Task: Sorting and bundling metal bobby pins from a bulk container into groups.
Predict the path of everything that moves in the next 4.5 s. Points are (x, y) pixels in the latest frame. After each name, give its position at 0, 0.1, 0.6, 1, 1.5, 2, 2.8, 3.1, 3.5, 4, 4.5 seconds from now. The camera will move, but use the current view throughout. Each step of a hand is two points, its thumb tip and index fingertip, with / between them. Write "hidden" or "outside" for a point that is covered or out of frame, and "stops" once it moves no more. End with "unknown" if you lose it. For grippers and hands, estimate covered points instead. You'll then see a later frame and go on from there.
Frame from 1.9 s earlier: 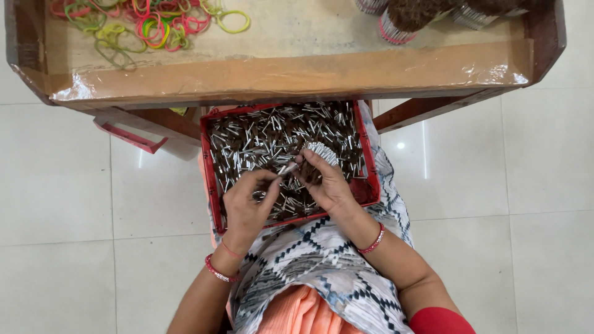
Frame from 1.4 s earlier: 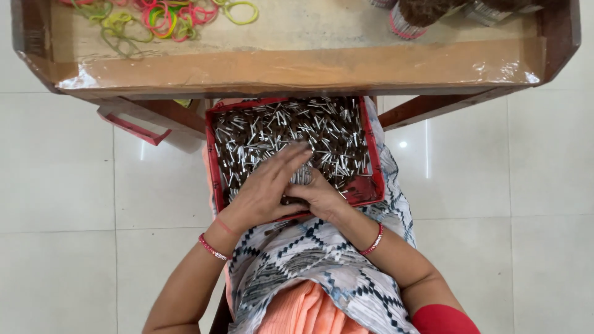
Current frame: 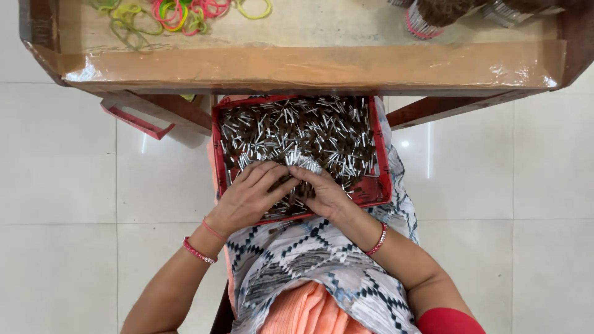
left hand: (279, 195)/(296, 178) (282, 196)/(302, 182) (293, 181)/(285, 167) (283, 177)/(279, 171) (304, 194)/(300, 145) (281, 168)/(280, 161) (220, 154)/(226, 149) (233, 152)/(233, 149) (268, 192)/(280, 179) (288, 173)/(289, 146) (283, 175)/(290, 164)
right hand: (296, 170)/(292, 166) (301, 164)/(296, 162) (300, 166)/(301, 158) (298, 167)/(299, 159) (298, 167)/(293, 161) (297, 174)/(293, 165) (291, 184)/(289, 173) (294, 183)/(292, 174) (293, 174)/(289, 172) (291, 179)/(291, 162) (288, 184)/(287, 168)

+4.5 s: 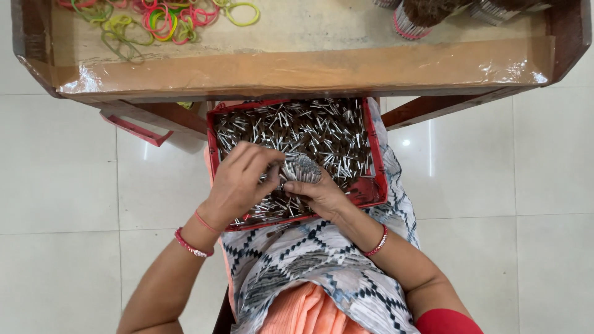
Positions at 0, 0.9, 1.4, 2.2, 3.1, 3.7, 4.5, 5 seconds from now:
bundle of silver and brown pins: (301, 173) (315, 163) (323, 164) (294, 167) (294, 163) (286, 173) (287, 170) (304, 160)
left hand: (281, 176)/(287, 165) (305, 195)/(289, 174) (243, 170)/(236, 165) (237, 177)/(239, 168) (268, 179)/(258, 160) (260, 188)/(264, 176) (268, 185)/(264, 166) (263, 194)/(267, 181)
right hand: (288, 185)/(287, 170) (310, 160)/(301, 158) (315, 161)/(312, 159) (281, 172)/(279, 166) (283, 166)/(283, 156) (280, 171)/(277, 170) (277, 178)/(278, 164) (293, 165)/(294, 155)

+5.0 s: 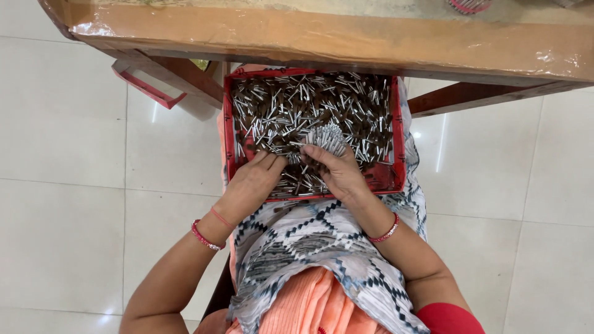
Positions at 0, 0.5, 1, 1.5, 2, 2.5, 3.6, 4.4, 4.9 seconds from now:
bundle of silver and brown pins: (323, 146) (309, 159) (321, 147) (331, 144) (318, 152) (326, 143) (315, 153) (319, 165) (317, 182)
left hand: (277, 177)/(282, 164) (290, 175)/(301, 160) (276, 160)/(283, 143) (285, 155)/(280, 148) (302, 144)/(301, 108) (309, 167)/(296, 147) (297, 147)/(297, 139) (318, 194)/(340, 149) (327, 214)/(337, 174)
right hand: (311, 149)/(313, 139) (308, 154)/(302, 154) (309, 153)/(310, 142) (314, 149)/(316, 136) (303, 163)/(305, 143) (315, 144)/(312, 138) (306, 159)/(302, 145) (299, 175)/(296, 153) (308, 193)/(300, 173)

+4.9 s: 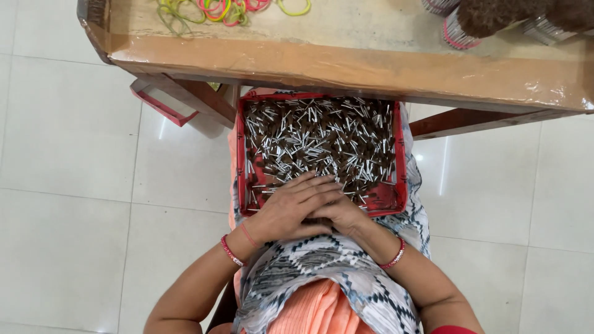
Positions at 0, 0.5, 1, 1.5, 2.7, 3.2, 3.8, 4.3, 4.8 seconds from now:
bundle of silver and brown pins: (320, 200) (332, 173) (324, 168) (320, 168) (322, 179) (351, 168) (349, 167) (333, 167) (326, 182)
left hand: (330, 232)/(340, 193) (264, 161)/(260, 151) (264, 171)/(257, 162) (283, 179)/(282, 163) (302, 195)/(311, 183) (290, 167)/(294, 160) (286, 172)/(295, 165) (312, 185)/(312, 159) (326, 207)/(335, 148)
right hand: (311, 211)/(304, 192) (320, 175)/(321, 166) (311, 169)/(319, 159) (307, 174)/(311, 161) (318, 182)/(317, 173) (338, 172)/(342, 161) (336, 170)/(342, 159) (318, 176)/(327, 157) (312, 197)/(314, 168)

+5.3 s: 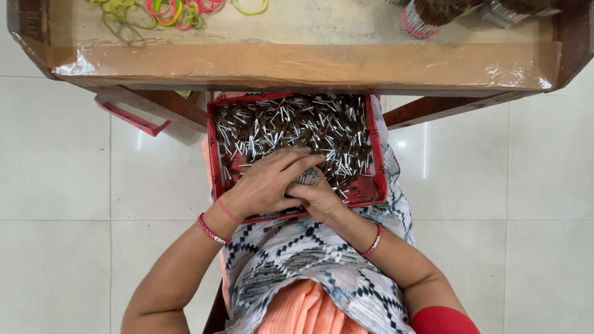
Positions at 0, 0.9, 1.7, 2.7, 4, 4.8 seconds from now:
bundle of silver and brown pins: (305, 177) (314, 156) (309, 155) (305, 172) (291, 170) (301, 167)
left hand: (303, 201)/(321, 155) (300, 181)/(289, 143) (280, 170)/(278, 163) (302, 203)/(317, 159) (270, 186)/(264, 173) (270, 193)/(265, 183)
right hand: (287, 188)/(287, 165) (304, 154)/(297, 146) (312, 154)/(303, 143) (292, 176)/(287, 156) (281, 177)/(281, 163) (292, 171)/(290, 165)

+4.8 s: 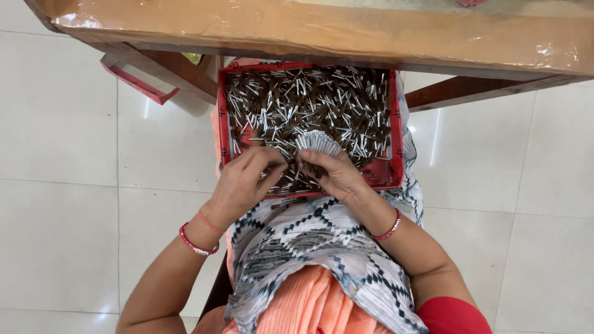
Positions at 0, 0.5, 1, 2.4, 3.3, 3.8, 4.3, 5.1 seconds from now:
left hand: (285, 172)/(282, 161) (273, 171)/(272, 156) (304, 175)/(307, 158) (263, 151)/(263, 136) (291, 159)/(286, 150) (284, 164)/(289, 152) (297, 158)/(301, 146) (308, 167)/(306, 152)
right hand: (308, 154)/(305, 148) (317, 154)/(317, 145) (313, 154)/(310, 145) (303, 155)/(307, 141) (298, 155)/(305, 136) (304, 156)/(306, 141) (293, 170)/(292, 148) (311, 149)/(307, 142)

